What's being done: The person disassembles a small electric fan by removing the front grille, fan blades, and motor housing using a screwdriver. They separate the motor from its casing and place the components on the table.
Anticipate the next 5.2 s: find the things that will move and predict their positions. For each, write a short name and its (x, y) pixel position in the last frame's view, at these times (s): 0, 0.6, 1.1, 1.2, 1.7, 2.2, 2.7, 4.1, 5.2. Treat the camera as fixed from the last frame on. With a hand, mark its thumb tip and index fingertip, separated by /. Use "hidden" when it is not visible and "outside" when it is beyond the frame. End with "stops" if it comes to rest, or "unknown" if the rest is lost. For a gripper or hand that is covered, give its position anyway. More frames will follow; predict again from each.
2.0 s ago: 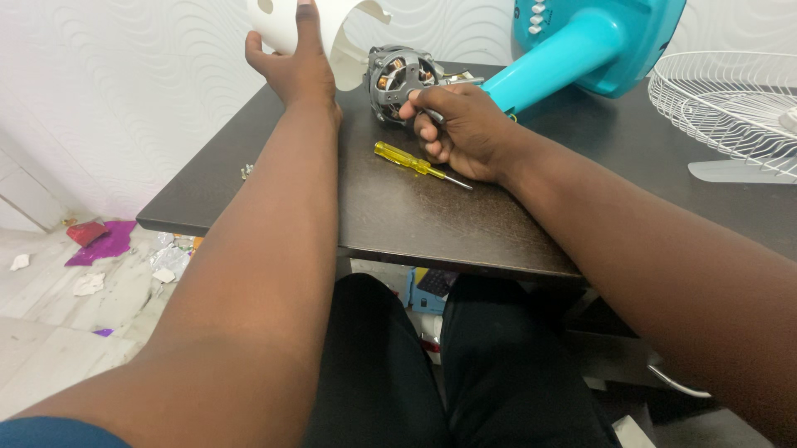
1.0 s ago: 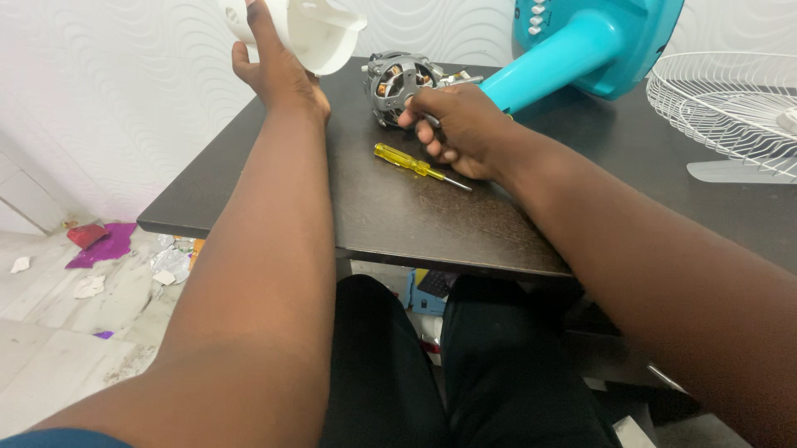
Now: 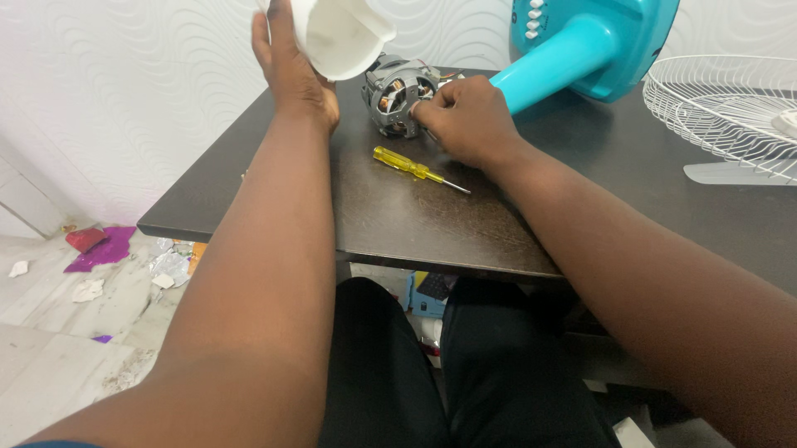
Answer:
white plastic motor cover: (336, 35) (333, 38) (329, 42) (333, 41) (318, 40) (323, 31) (352, 24) (624, 37) outside
white plastic pin knob: hidden (345, 156) (364, 179) (365, 168) (361, 162) (374, 169) stops
left hand: (276, 6)/(264, 15) (277, 5)/(255, 14) (271, 10)/(257, 21) (271, 12)/(261, 20) (251, 16)/(272, 5) (256, 11)/outside outside outside outside/(776, 53)
right hand: (415, 109)/(432, 124) (417, 108)/(432, 126) (368, 200)/(378, 168) (363, 189)/(373, 167) (368, 172)/(378, 146) (385, 112)/(401, 93) (431, 51)/(433, 46) outside/(686, 2) outside

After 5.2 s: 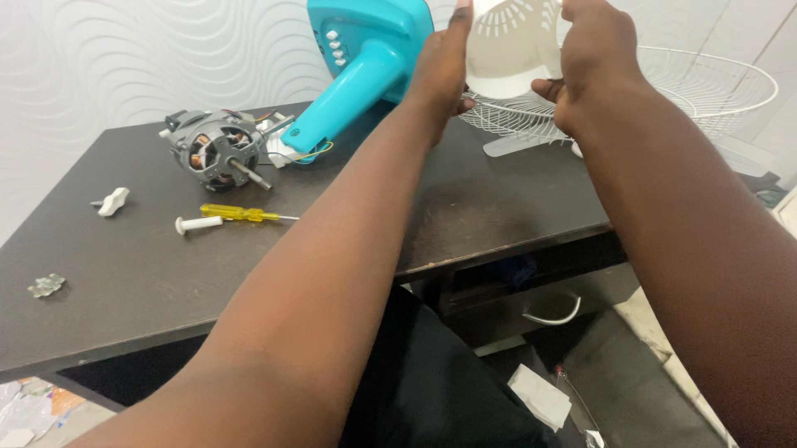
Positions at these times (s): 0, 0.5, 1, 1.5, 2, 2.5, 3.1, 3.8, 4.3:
white plastic motor cover: (514, 45) (557, 58) (559, 67) (574, 69) (555, 64) (471, 61) (480, 52) (495, 60) (495, 64)
left hand: (463, 4)/(485, 46) (507, 27)/(500, 64) (524, 30)/(496, 67) (538, 34)/(513, 63) (514, 27)/(497, 56) (441, 43)/(438, 55) (489, 83)/(463, 67) (487, 79)/(463, 67) (476, 80)/(440, 61)
right hand: (575, 1)/(569, 12) (609, 25)/(606, 34) (604, 34)/(603, 50) (610, 18)/(631, 40) (580, 4)/(638, 24) (490, 26)/(523, 12) (491, 61)/(520, 46) (524, 40)/(542, 46) (542, 26)/(603, 1)

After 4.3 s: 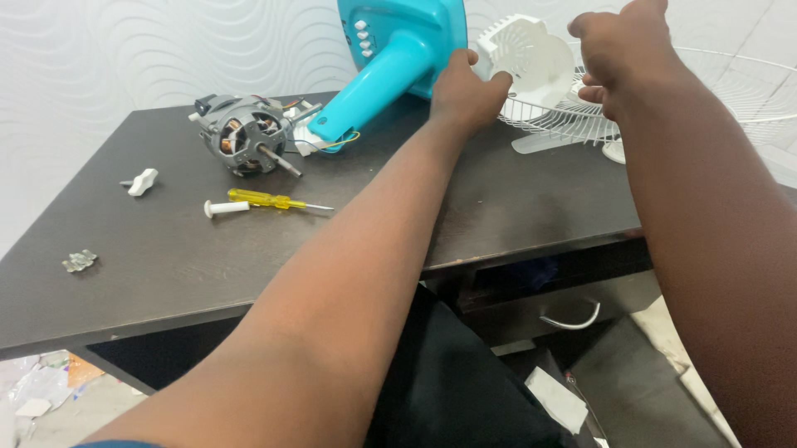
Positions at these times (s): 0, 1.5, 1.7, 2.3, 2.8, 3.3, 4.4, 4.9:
white plastic motor cover: (529, 62) (474, 88) stops
grey metal fan motor: (247, 134) (247, 134) (247, 134) (236, 134) (228, 133) (225, 121) (237, 121) (239, 117)
yellow screwdriver: (269, 200) (269, 200) (269, 200) (269, 200) (269, 200) (269, 200) (269, 200) (229, 168)
left hand: (504, 78)/(468, 58) (267, 63)/(254, 42) (156, 65)/(147, 49) (167, 99)/(189, 109) (157, 105)/(167, 109) (144, 104)/(156, 110) (167, 101)/(172, 143) (170, 103)/(166, 135)
right hand: (578, 26)/(642, 3) (311, 96)/(314, 94) (249, 130)/(266, 138) (241, 161)/(259, 176) (250, 141)/(257, 141) (271, 118)/(275, 107) (245, 193)/(254, 184) (233, 191)/(241, 176)

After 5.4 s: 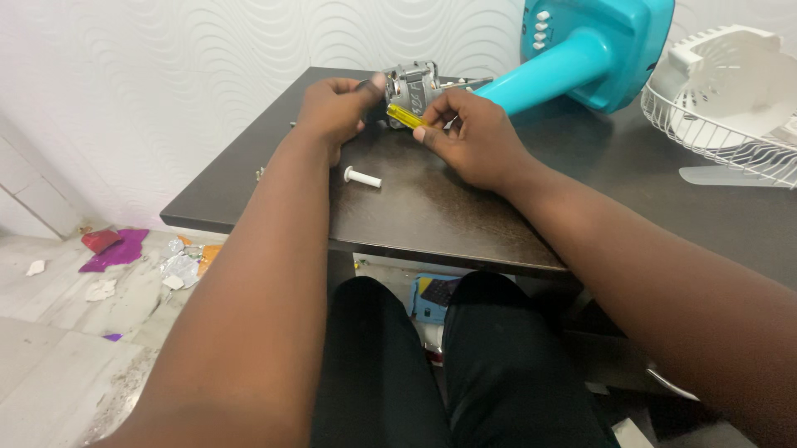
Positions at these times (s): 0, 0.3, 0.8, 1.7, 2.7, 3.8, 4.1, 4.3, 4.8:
yellow screwdriver: (411, 119) (422, 120) (431, 81) (452, 103) (433, 100) (430, 98) (435, 90) (429, 95) (430, 97)
left hand: (381, 80)/(367, 92) (382, 106)/(363, 86) (385, 107)/(365, 91) (384, 113)/(362, 93) (386, 114)/(360, 98) (391, 117)/(363, 98) stops
right hand: (418, 138)/(429, 125) (421, 137)/(428, 115) (434, 102)/(444, 93) (436, 105)/(456, 98) (428, 103)/(439, 91) (436, 87)/(449, 101) (437, 93)/(443, 81) (438, 86)/(442, 92) (438, 88)/(447, 93)

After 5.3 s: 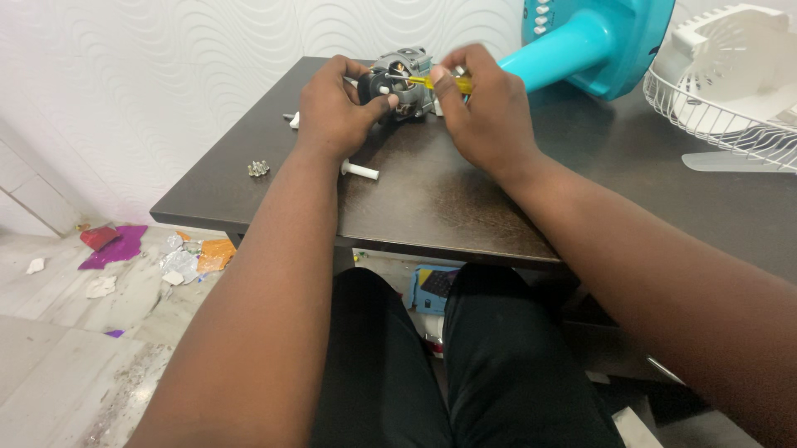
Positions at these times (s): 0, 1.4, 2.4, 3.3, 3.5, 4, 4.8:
right hand: (436, 81)/(444, 74) (429, 89)/(432, 82) (427, 90)/(428, 61) (425, 102)/(418, 61) (425, 86)/(431, 65) (420, 100)/(427, 77) (430, 89)/(432, 70)

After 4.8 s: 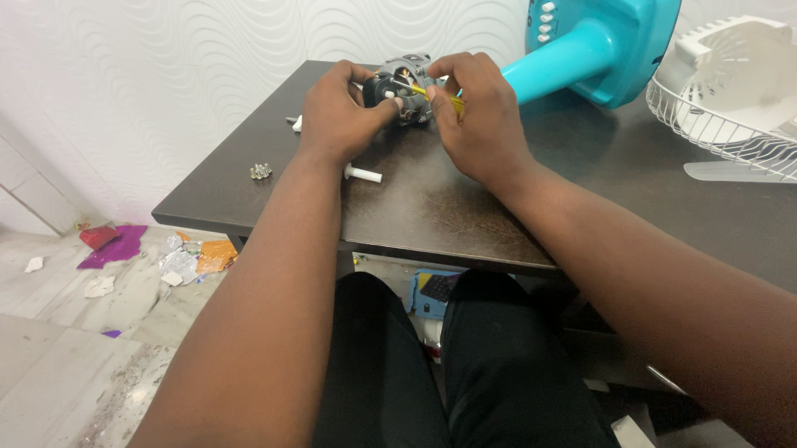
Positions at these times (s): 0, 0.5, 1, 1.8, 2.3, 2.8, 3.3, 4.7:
left hand: (395, 105)/(369, 87) (389, 98)/(368, 84) (390, 87)/(353, 68) (345, 62)/(342, 89) (404, 118)/(361, 84) (394, 124)/(358, 83) (395, 125)/(363, 77) (398, 129)/(374, 95)
right hand: (431, 92)/(434, 73) (426, 100)/(429, 78) (425, 111)/(422, 87) (424, 113)/(424, 90) (425, 108)/(428, 92) (426, 103)/(431, 89) (437, 87)/(447, 94) (447, 95)/(446, 107)

